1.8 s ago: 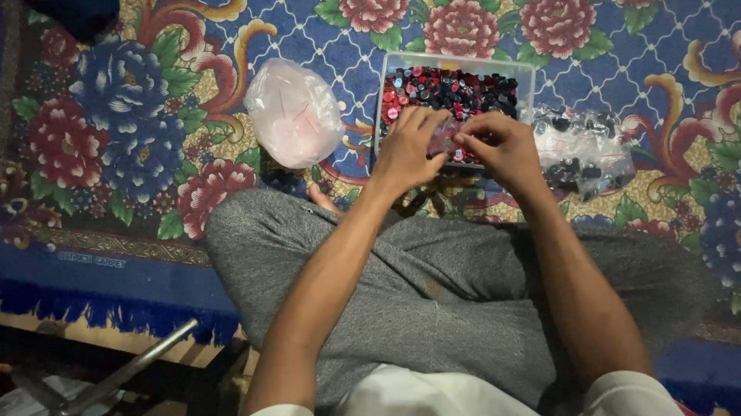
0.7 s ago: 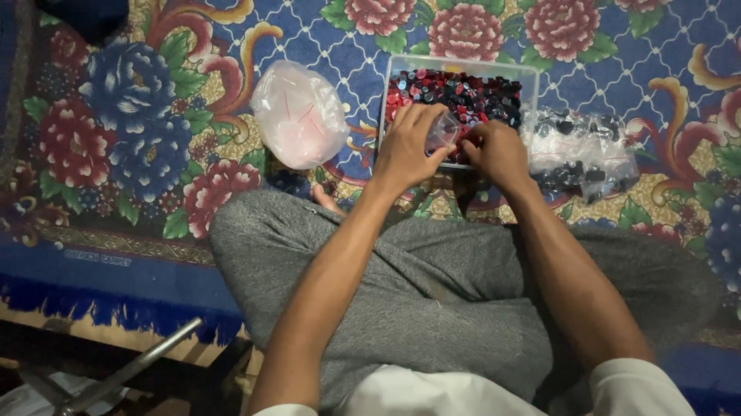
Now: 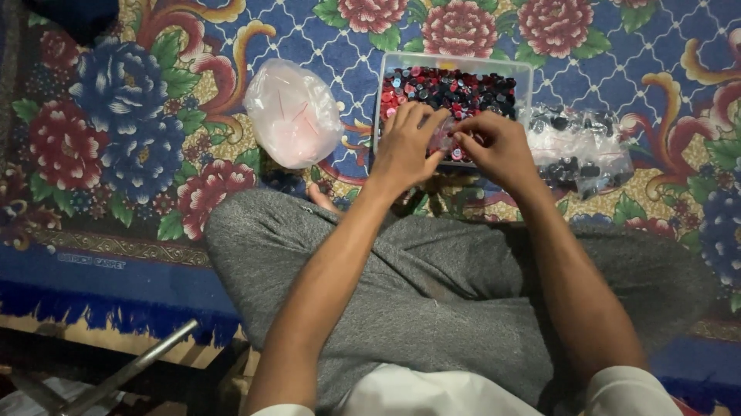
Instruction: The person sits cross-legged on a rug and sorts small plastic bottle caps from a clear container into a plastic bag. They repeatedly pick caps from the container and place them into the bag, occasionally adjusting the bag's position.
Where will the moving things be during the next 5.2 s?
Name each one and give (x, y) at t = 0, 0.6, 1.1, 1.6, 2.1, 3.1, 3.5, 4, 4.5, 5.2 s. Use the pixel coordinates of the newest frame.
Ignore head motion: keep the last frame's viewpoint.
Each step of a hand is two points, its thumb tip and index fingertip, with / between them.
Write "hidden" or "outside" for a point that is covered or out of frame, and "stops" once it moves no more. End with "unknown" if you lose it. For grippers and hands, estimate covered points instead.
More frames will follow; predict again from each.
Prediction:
small clear zip bag: (440, 136) (429, 122) (429, 125) (440, 134) (432, 127) (432, 125) (432, 126) (438, 135) (430, 122) (431, 125)
left hand: (441, 149)/(448, 112) (441, 139)/(430, 96) (439, 140)/(432, 100) (436, 151)/(442, 110) (440, 142)/(435, 103) (441, 141)/(433, 102) (439, 141)/(433, 103) (436, 150)/(443, 113) (440, 140)/(432, 99) (440, 142)/(433, 102)

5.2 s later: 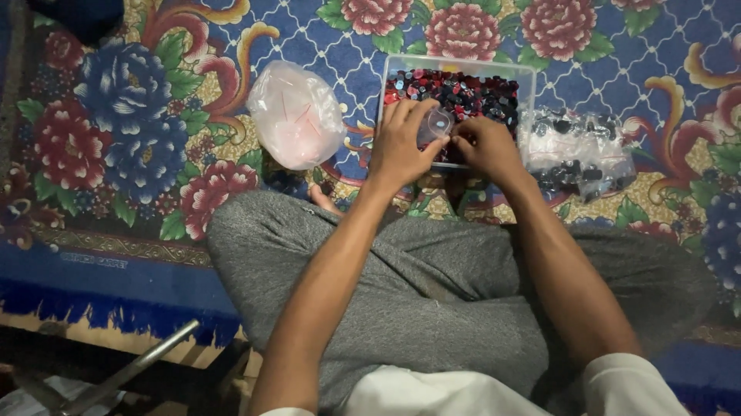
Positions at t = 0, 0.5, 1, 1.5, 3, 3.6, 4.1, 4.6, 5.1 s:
small clear zip bag: (434, 126) (443, 138) (432, 122) (433, 121) (442, 142) (500, 118) (547, 132) (545, 132) (548, 138)
left hand: (443, 143)/(437, 104) (440, 154)/(446, 117) (440, 138)/(434, 99) (444, 135)/(433, 98) (442, 156)/(449, 118) (455, 141)/(449, 101) (323, 100)/(324, 106) (327, 136)/(314, 109) (321, 128)/(315, 111)
right hand: (455, 142)/(455, 134) (456, 142)/(456, 134) (460, 130)/(459, 121) (448, 155)/(443, 147) (454, 143)/(452, 139) (521, 123)/(516, 92) (569, 142)/(555, 139) (554, 140)/(551, 133) (544, 157)/(545, 148)

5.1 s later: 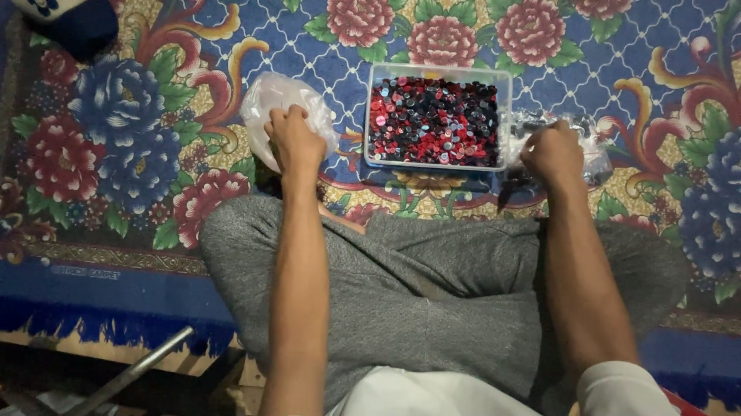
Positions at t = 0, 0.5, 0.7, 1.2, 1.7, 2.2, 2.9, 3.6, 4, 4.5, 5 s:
small clear zip bag: hidden hidden hidden (366, 114) (415, 124) (430, 106) (439, 141) (440, 141) (435, 150) (397, 113) (400, 108)
left hand: (311, 134)/(304, 118) (301, 123)/(303, 115) (294, 112)/(297, 102) (341, 86)/(345, 80) (393, 105)/(396, 97) (422, 112)/(407, 103) (433, 137)/(430, 141) (435, 171)/(448, 117) (439, 171)/(448, 132) (420, 118)/(398, 93) (421, 114)/(401, 86)
right hand: (525, 157)/(526, 148) (524, 138)/(529, 131) (521, 133)/(526, 128) (461, 123)/(458, 119) (430, 127)/(432, 117) (444, 129)/(448, 123) (438, 138)/(444, 139) (442, 149)/(446, 142) (437, 154)/(441, 143) (440, 136)/(437, 127) (428, 125)/(426, 118)

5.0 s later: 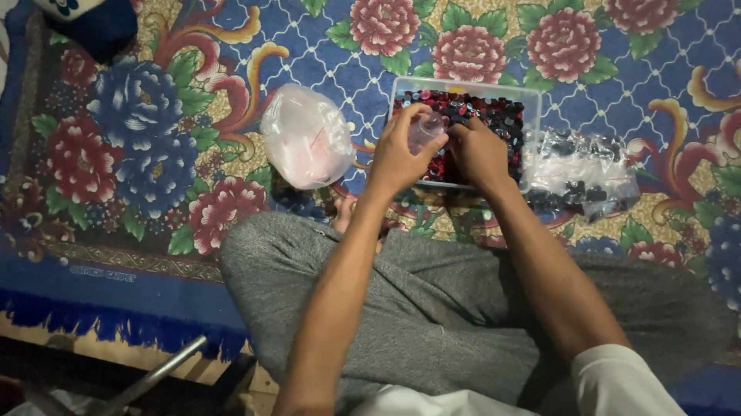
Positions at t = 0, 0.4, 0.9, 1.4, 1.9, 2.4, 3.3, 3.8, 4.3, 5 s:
small clear zip bag: (426, 132) (440, 130) (441, 138) (430, 127) (437, 133) (445, 144) (437, 135) (440, 137) (446, 142) (439, 137)
left hand: (448, 141)/(429, 110) (449, 149)/(451, 109) (453, 155)/(452, 117) (454, 138)/(435, 105) (452, 147)/(444, 110) (447, 163)/(453, 121) (450, 151)/(443, 115) (449, 155)/(446, 117) (448, 162)/(452, 124) (449, 155)/(447, 118)
right hand: (451, 142)/(448, 135) (467, 139)/(466, 131) (464, 138)/(463, 130) (453, 159)/(449, 149) (463, 148)/(461, 140) (457, 147)/(455, 138) (462, 157)/(462, 146) (471, 148)/(471, 143) (463, 143)/(463, 137) (465, 153)/(465, 149)

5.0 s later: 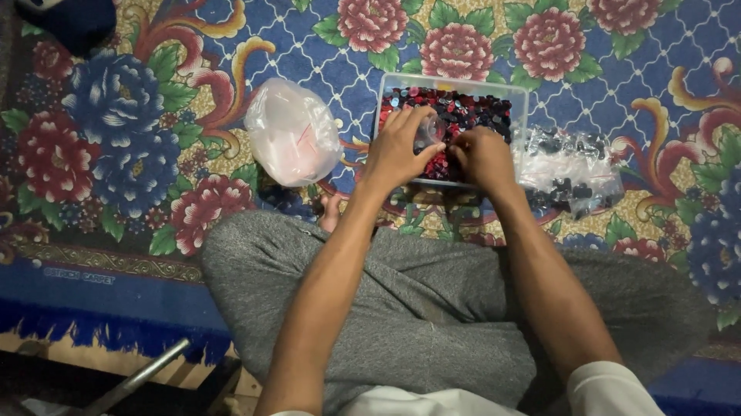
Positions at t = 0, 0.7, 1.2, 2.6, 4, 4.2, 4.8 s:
right hand: (454, 151)/(454, 147) (450, 137)/(450, 132) (450, 153)/(449, 142) (458, 151)/(455, 136) (451, 137)/(450, 131) (458, 129)/(459, 123) (455, 147)/(454, 141)

